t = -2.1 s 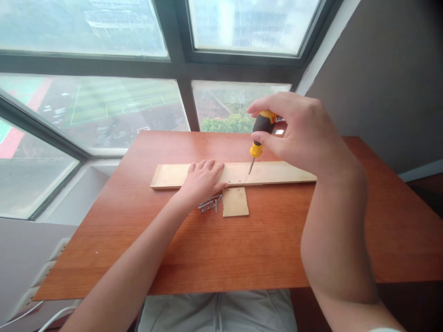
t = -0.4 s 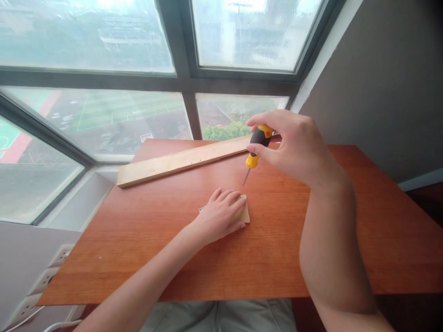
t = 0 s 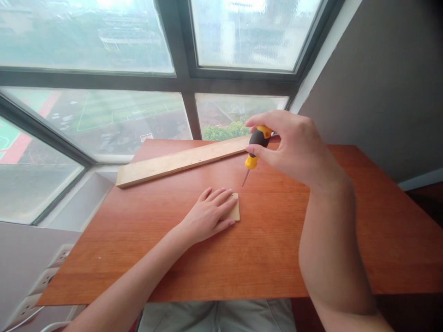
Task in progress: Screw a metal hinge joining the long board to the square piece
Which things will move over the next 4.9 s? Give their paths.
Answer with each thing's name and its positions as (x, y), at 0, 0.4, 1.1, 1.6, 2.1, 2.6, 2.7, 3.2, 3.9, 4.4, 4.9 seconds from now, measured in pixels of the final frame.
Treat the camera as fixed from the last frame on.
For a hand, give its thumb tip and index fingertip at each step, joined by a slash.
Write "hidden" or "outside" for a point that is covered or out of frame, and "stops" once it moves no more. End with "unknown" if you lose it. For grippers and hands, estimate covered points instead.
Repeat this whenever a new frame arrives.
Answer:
square wooden piece: (230, 207) (197, 189) (176, 188) stops
yellow and black screwdriver: (254, 155) (253, 156) (237, 162) (218, 182) (190, 175) stops
metal hinge: (190, 205) (179, 201) (158, 193) (156, 201) stops
left hand: (234, 222)/(239, 199) (202, 199)/(205, 181) (171, 187)/(175, 177) (152, 183)/(156, 179) (153, 183)/(158, 180) (157, 183)/(160, 181) (156, 182)/(159, 180) (213, 200)/(226, 195) (250, 201)/(252, 186) (250, 201)/(252, 187) (250, 201)/(251, 190)
right hand: (254, 147)/(245, 129) (254, 148)/(244, 130) (245, 139)/(250, 149) (215, 184)/(215, 191) (189, 180)/(193, 179) (191, 182)/(192, 175) (192, 183)/(193, 174) (212, 188)/(213, 176) (234, 181)/(233, 176) (233, 182)/(233, 177) (241, 191)/(234, 179)

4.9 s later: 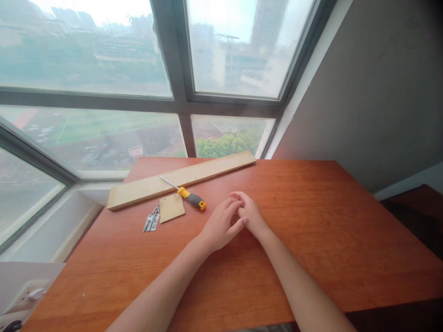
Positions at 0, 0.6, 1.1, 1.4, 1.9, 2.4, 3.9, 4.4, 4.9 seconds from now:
left hand: (247, 219)/(248, 208) (246, 220)/(248, 208) (246, 220)/(248, 208) (247, 220)/(247, 208) (247, 221)/(247, 208) (245, 219)/(246, 207) (243, 213)/(238, 190) (239, 221)/(247, 211) (239, 210)/(248, 208)
right hand: (237, 209)/(230, 196) (236, 208)/(230, 196) (237, 209)/(230, 197) (237, 209)/(230, 197) (237, 209)/(229, 198) (236, 208)/(229, 197) (231, 203)/(230, 184) (232, 210)/(208, 218) (236, 201)/(211, 217)

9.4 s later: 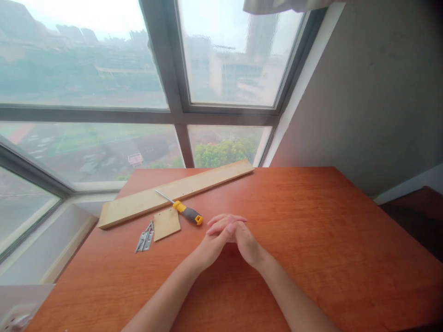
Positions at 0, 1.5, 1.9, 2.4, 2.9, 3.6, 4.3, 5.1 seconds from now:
left hand: (234, 224)/(245, 220) (234, 223)/(244, 220) (234, 223)/(245, 221) (234, 223)/(244, 220) (233, 223)/(244, 220) (234, 223)/(244, 220) (233, 222)/(244, 219) (234, 227)/(237, 206)
right hand: (231, 215)/(209, 234) (231, 215)/(209, 234) (231, 215)/(208, 234) (231, 215)/(208, 234) (231, 215)/(207, 233) (231, 215)/(208, 234) (231, 215)/(208, 234) (227, 220)/(205, 218)

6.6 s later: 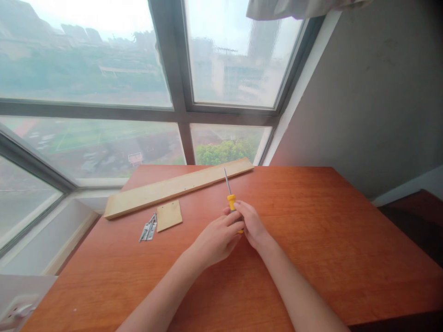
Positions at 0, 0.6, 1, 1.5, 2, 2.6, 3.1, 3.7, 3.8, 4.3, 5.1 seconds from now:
long wooden board: (182, 185) (181, 185) (186, 185) (234, 191) (236, 206) (243, 211) stops
square wooden piece: (169, 216) (169, 216) (169, 216) (169, 216) (169, 216) (169, 216) (169, 216) (166, 249) (168, 248) (219, 246) (222, 247)
yellow and black screwdriver: (232, 201) (242, 197) (238, 197) (239, 196) (236, 198) (243, 194) (248, 192) (248, 192) (249, 193) (248, 193) (245, 194)
left hand: (236, 238)/(250, 234) (191, 190)/(182, 176) (193, 190)/(187, 176) (231, 200)/(229, 188) (232, 217)/(231, 204) (239, 225)/(238, 205) (236, 224)/(235, 205) (174, 256)/(170, 239) (175, 261)/(173, 244) (223, 265)/(227, 244) (148, 231)/(145, 231)
right hand: (234, 203)/(229, 210) (241, 196)/(240, 202) (237, 199)/(236, 202) (237, 199)/(236, 199) (234, 202)/(233, 200) (242, 197)/(241, 197) (246, 194)/(246, 196) (248, 194)/(247, 196) (249, 195)/(247, 196) (247, 194)/(246, 196) (244, 196)/(244, 197)

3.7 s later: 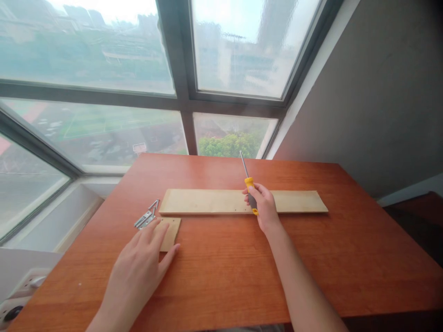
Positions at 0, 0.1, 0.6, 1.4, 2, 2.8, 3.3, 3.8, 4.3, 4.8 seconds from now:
square wooden piece: (165, 234) (167, 234) (217, 235) stops
metal hinge: (144, 220) (144, 220) (144, 220) (145, 219) (154, 219) (151, 223) stops
left hand: (173, 241)/(169, 225) (174, 247)/(172, 230) (220, 253)/(225, 233) (149, 217)/(146, 216) (150, 220)/(152, 218) (149, 209)/(146, 215) (161, 203)/(160, 196) (154, 204)/(157, 205) (157, 203)/(155, 206) (159, 202)/(157, 202)

